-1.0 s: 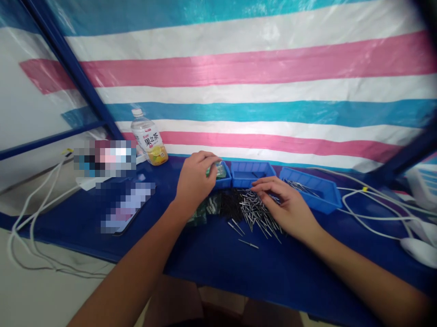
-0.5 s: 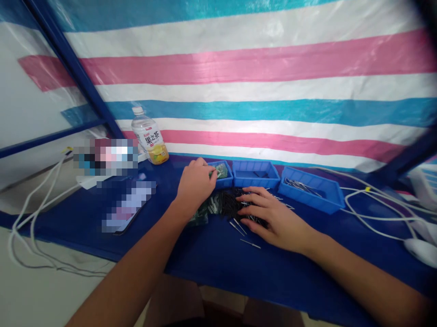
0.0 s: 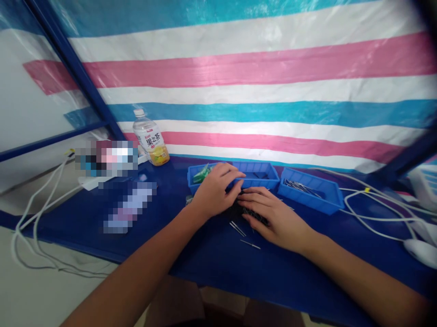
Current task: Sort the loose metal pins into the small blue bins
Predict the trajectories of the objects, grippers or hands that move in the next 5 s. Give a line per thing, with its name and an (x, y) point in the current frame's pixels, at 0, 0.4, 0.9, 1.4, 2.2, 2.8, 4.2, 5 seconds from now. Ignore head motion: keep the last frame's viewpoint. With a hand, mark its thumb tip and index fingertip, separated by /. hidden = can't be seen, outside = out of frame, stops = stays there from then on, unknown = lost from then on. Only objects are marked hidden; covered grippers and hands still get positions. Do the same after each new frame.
thin metal pin: hidden (249, 186) (251, 190) (255, 194) (254, 189) (252, 191) (263, 177) hidden
left hand: (241, 182)/(247, 178) (245, 192)/(254, 178) (246, 193)/(252, 192) (250, 197)/(258, 195) (251, 193)/(257, 186) (249, 197)/(244, 190) (233, 167)/(235, 164) (228, 163)/(232, 162)
right hand: (247, 218)/(232, 205) (257, 195)/(250, 192) (257, 193)/(256, 192) (257, 201)/(260, 198) (258, 196)/(255, 194) (258, 195)/(257, 193) (270, 183)/(261, 180) (242, 220)/(228, 213)

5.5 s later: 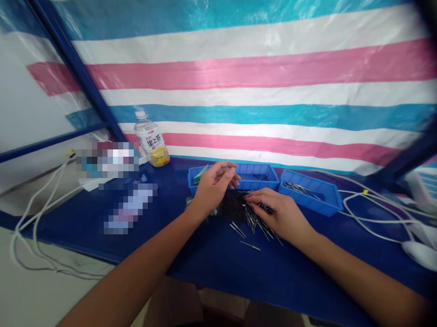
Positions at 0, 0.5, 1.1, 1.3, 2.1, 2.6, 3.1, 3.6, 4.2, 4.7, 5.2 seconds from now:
thin metal pin: hidden hidden (247, 193) (251, 190) (254, 190) (252, 191) (253, 193) (256, 195) (254, 192) (252, 192) (255, 196)
left hand: (235, 171)/(238, 169) (242, 179)/(245, 176) (247, 187)/(250, 185) (250, 193)/(252, 188) (251, 195)/(257, 193) (250, 192)/(241, 189) (253, 197)/(246, 191) (256, 198)/(251, 188) (252, 196)/(258, 188) (251, 194)/(241, 177) (254, 200)/(251, 185)
right hand: (253, 205)/(244, 202) (245, 215)/(233, 211) (255, 200)/(250, 199) (259, 196)/(256, 194) (260, 194)/(260, 194) (259, 197)/(258, 197) (260, 198)/(257, 199) (261, 201)/(261, 198) (259, 200)/(256, 197) (260, 196)/(257, 193) (259, 202)/(258, 201)

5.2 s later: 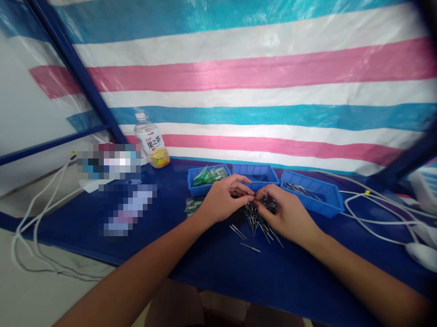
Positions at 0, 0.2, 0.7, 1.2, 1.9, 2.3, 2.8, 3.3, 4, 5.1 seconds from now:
thin metal pin: (255, 197) (256, 197) (257, 192) (254, 193) (276, 172) hidden hidden hidden hidden hidden
left hand: (254, 201)/(251, 186) (256, 203)/(253, 185) (254, 197)/(261, 192) (253, 199)/(244, 192) (242, 178)/(240, 175) (235, 172)/(238, 170) (232, 169)/(234, 168) (235, 173)/(238, 171) (250, 196)/(262, 185) (251, 198)/(252, 186)
right hand: (260, 203)/(258, 203) (260, 203)/(260, 202) (261, 198)/(261, 197) (262, 198)/(253, 187) (281, 179)/(280, 183) (279, 183)/(280, 181) (230, 250)/(211, 242) (200, 251)/(206, 255) (268, 196)/(263, 194) (266, 201)/(261, 196)

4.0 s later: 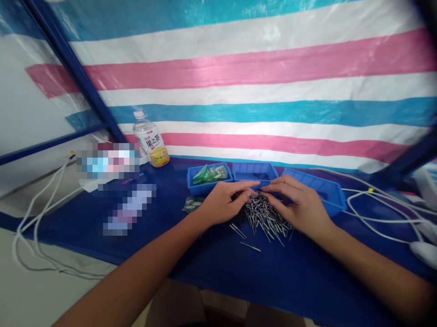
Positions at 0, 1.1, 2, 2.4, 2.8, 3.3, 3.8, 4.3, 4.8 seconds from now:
thin metal pin: (258, 190) (256, 191) (258, 192) (257, 194) (257, 193) (257, 191) (267, 178) hidden hidden
left hand: (250, 195)/(262, 184) (251, 197)/(253, 185) (255, 196)/(259, 194) (254, 198)/(260, 189) (251, 198)/(254, 179) (253, 195)/(254, 175) (240, 177)/(244, 169) (240, 178)/(245, 170) (245, 186)/(252, 181)
right hand: (269, 195)/(264, 192) (267, 200)/(261, 195) (267, 199)/(261, 197) (264, 200)/(257, 197) (263, 200)/(260, 193) (264, 196)/(260, 197) (269, 183)/(266, 180) (259, 205)/(253, 199) (265, 198)/(260, 192)

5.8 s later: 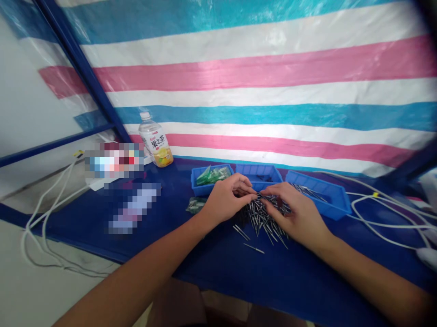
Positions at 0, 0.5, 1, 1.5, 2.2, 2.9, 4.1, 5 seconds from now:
thin metal pin: (259, 194) (265, 195) (264, 194) (257, 192) (261, 197) (264, 195) (294, 176) hidden
left hand: (257, 198)/(251, 189) (263, 199)/(252, 170) (261, 200)/(268, 191) (257, 195)/(252, 189) (261, 203)/(253, 193) (261, 199)/(265, 192) (255, 189)/(252, 181) (251, 186)/(251, 180)
right hand: (267, 202)/(261, 197) (267, 205)/(260, 192) (268, 200)/(265, 197) (266, 202)/(257, 196) (268, 203)/(266, 202) (266, 201)/(265, 198) (294, 182)/(298, 184) (268, 206)/(262, 207)

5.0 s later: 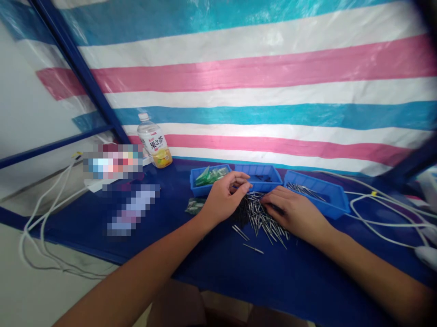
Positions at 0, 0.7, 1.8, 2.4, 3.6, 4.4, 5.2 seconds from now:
left hand: (250, 186)/(250, 181) (257, 197)/(264, 190) (256, 200)/(255, 184) (262, 201)/(259, 185) (258, 200)/(251, 195) (262, 201)/(254, 185) (247, 181)/(248, 174)
right hand: (268, 206)/(261, 207) (273, 199)/(270, 197) (271, 201)/(267, 201) (267, 204)/(268, 202) (269, 200)/(264, 187) (270, 202)/(269, 205) (266, 216)/(259, 205)

